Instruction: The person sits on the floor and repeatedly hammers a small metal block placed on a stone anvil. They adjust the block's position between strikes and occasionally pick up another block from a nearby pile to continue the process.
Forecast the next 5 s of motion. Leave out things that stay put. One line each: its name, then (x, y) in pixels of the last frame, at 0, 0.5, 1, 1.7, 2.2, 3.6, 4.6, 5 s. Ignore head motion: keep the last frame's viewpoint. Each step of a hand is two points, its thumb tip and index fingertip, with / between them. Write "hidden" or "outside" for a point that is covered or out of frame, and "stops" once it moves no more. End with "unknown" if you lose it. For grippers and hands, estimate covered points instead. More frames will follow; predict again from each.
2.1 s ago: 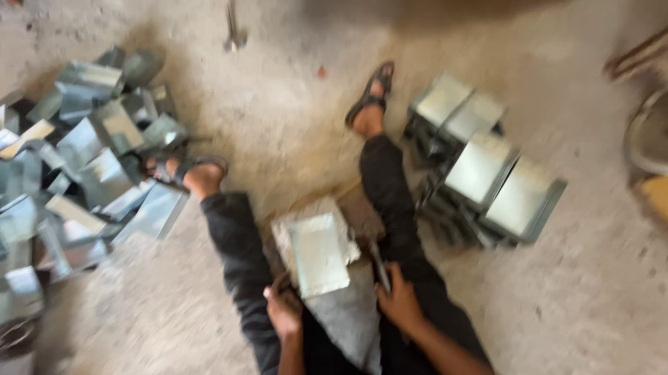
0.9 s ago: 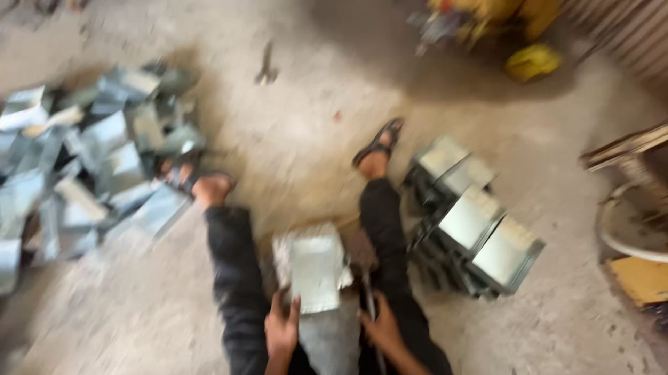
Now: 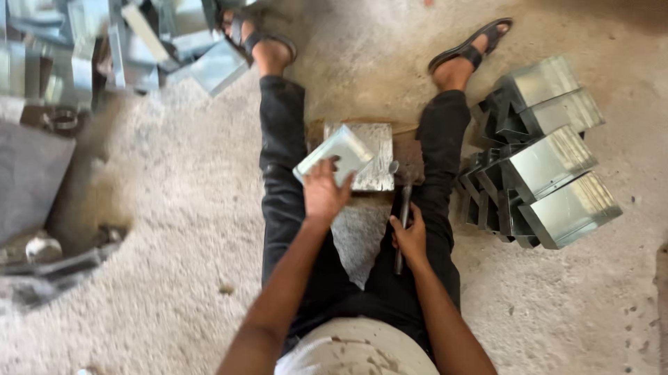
hammer: (405, 206) (411, 198) (391, 210) (391, 200) (391, 207) (410, 194) stops
folded sheet metal box: (334, 160) (358, 144) (349, 158) (347, 156) (348, 152) hidden hidden hidden
folded sheet metal box: (571, 210) (571, 210) (571, 210) (571, 210) (571, 210) (590, 212) (339, 169) (358, 171)
left hand: (351, 176)/(337, 163) (344, 162)/(345, 151) (330, 161)/(324, 129) (323, 160)/(322, 126) (324, 159)/(320, 126) (342, 287)/(341, 265) unknown
right hand: (391, 218)/(405, 202) (401, 213)/(414, 197) (384, 231)/(397, 205) (386, 232)/(398, 207) (385, 233)/(396, 211) (546, 226)/(580, 218) (345, 187)/(337, 187) (416, 194)/(433, 175)

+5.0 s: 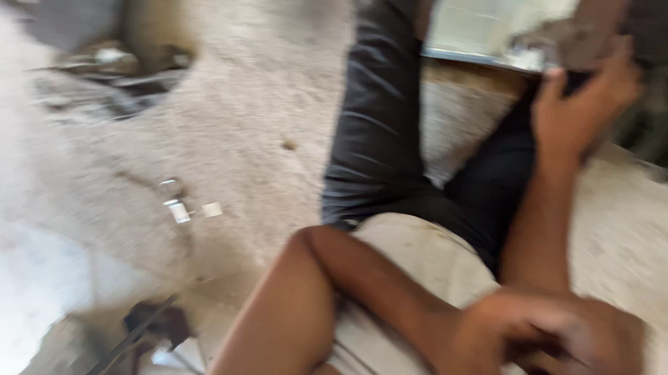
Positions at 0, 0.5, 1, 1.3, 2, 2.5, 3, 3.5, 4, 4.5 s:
hammer: (553, 57) (535, 103) (550, 100) (567, 69) (562, 76) (616, 25) (616, 42) (548, 6) (594, 9) (657, 8)
folded sheet metal box: (475, 26) (487, 3) (428, 10) (451, 44) (479, 2) (475, 8) (477, 2) outside outside (496, 11)
left hand: (511, 366)/(575, 334) outside outside (477, 17)/outside outside outside outside (488, 13)/outside (474, 12)/outside (462, 4)/outside
right hand: (547, 77)/(590, 52) (523, 105)/(517, 99) (527, 107)/(559, 82) (537, 90)/(578, 54) (536, 95)/(571, 63) (580, 53)/outside (577, 72)/(633, 18) (528, 53)/outside (563, 62)/(613, 2) (601, 64)/(666, 3)

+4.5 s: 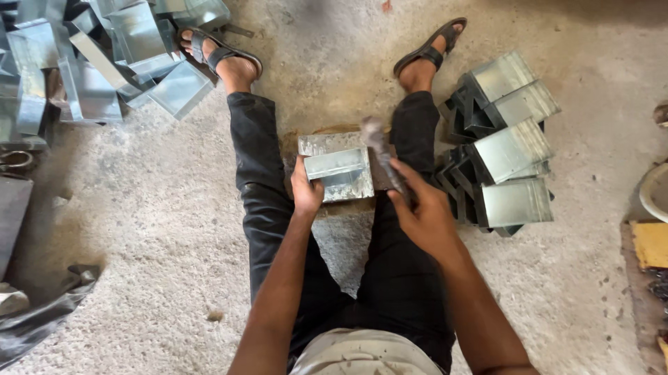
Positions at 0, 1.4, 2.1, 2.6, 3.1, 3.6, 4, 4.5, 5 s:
hammer: (390, 169) (383, 202) (383, 209) (393, 211) (392, 202) (390, 229) (383, 239) (370, 205) (365, 201)
folded sheet metal box: (337, 171) (331, 179) (339, 165) (336, 168) (335, 174) (324, 174) (337, 162) (357, 152) (361, 151)
left hand: (313, 174)/(309, 152) (340, 174)/(320, 162) (347, 146)/(338, 153) (350, 150)/(338, 163) (348, 158)/(336, 169) (306, 169)/(287, 154) (337, 157)/(351, 130) (381, 127)/(374, 135) (380, 129)/(371, 135)
right hand: (391, 195)/(397, 162) (380, 216)/(388, 193) (381, 226)/(390, 203) (387, 223)/(399, 200) (389, 218)/(397, 195) (389, 245)/(395, 222) (380, 251)/(387, 227) (368, 218)/(374, 196) (364, 210)/(364, 196)

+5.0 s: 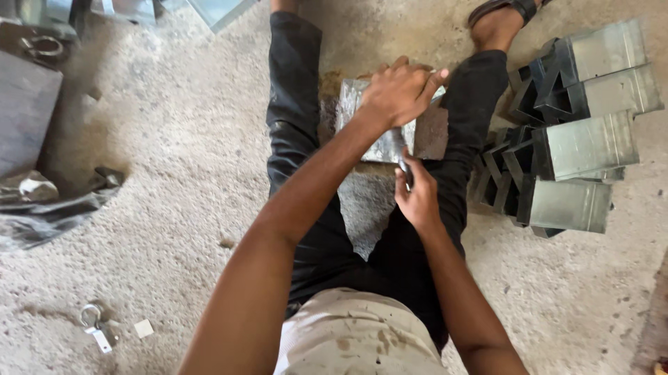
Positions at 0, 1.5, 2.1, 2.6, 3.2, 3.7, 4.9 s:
hammer: (403, 156) (401, 159) (422, 175) (427, 175) (427, 175) (427, 177) (486, 155)
folded sheet metal box: (412, 96) (408, 96) (348, 106) (353, 109) (358, 111) (345, 134) (353, 129)
left hand: (444, 72)/(428, 78) (442, 83)/(433, 72) (323, 89)/(309, 76) (295, 115)/(297, 103) (327, 138)/(331, 134) (369, 132)/(386, 115) (380, 122)/(380, 120)
right hand: (399, 166)/(403, 150) (401, 166)/(402, 148) (415, 188)/(424, 171) (422, 186)/(429, 172) (423, 184)/(430, 170) (421, 184)/(428, 168) (457, 192)/(483, 171)

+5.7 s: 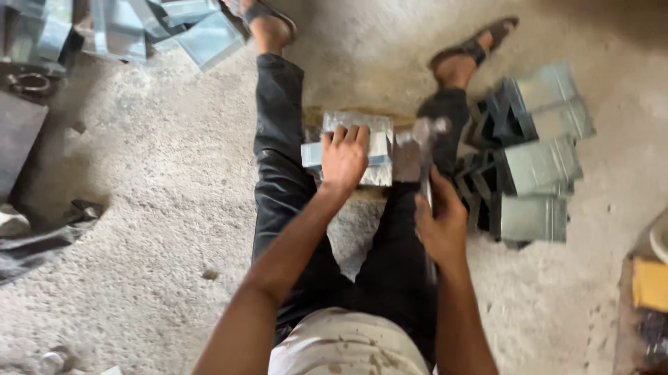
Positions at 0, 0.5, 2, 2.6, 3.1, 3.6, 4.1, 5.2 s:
hammer: (426, 177) (368, 161) (411, 182) (422, 158) (412, 181) (445, 182) (384, 161) (387, 141)
folded sheet metal box: (344, 151) (383, 138) (341, 159) (345, 160) (348, 143) (377, 129) (377, 126) (382, 128)
left hand: (357, 145)/(361, 137) (356, 152)/(348, 127) (325, 145)/(322, 119) (327, 149)/(326, 123) (377, 146)/(364, 125) (343, 130)/(347, 119) (335, 123)/(347, 121) (342, 125)/(355, 129)
right hand: (416, 195)/(429, 168) (380, 185)/(384, 157) (407, 200)/(418, 178) (414, 181)/(424, 160) (402, 197)/(418, 181) (425, 225)/(447, 205) (395, 196)/(401, 171) (399, 175)/(403, 153)

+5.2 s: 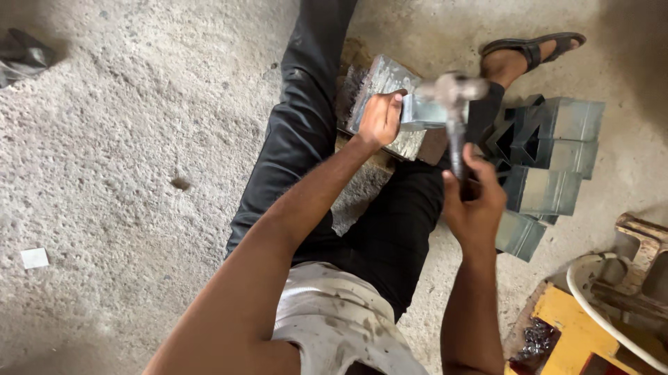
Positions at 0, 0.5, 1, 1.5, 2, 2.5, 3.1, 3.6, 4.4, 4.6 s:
hammer: (456, 135) (509, 159) (453, 166) (426, 178) (422, 179) (418, 152) (438, 149) (423, 163) (430, 185) (430, 185)
folded sheet metal box: (430, 110) (369, 121) (367, 122) (387, 89) (439, 81) (451, 88) (448, 92) (355, 37) hidden hidden
folded sheet metal box: (548, 192) (548, 192) (548, 192) (548, 192) (548, 192) (548, 192) (548, 192) (548, 192) (569, 191) (552, 177)
left hand: (401, 93)/(407, 101) (415, 109)/(398, 122) (413, 110)/(394, 124) (383, 107)/(378, 88) (441, 91)/(462, 67) (489, 92)/(474, 80) (458, 106)/(473, 83) (338, 24)/outside (360, 140)/(368, 134) (375, 144)/(379, 147)
right hand: (452, 174)/(468, 155) (466, 193)/(493, 187) (437, 195)/(453, 180) (409, 197)/(423, 184) (404, 192)/(422, 177) (406, 156)/(412, 143) (423, 155)/(429, 147) (408, 180)/(416, 165) (518, 191)/(559, 191) (525, 184)/(530, 178)

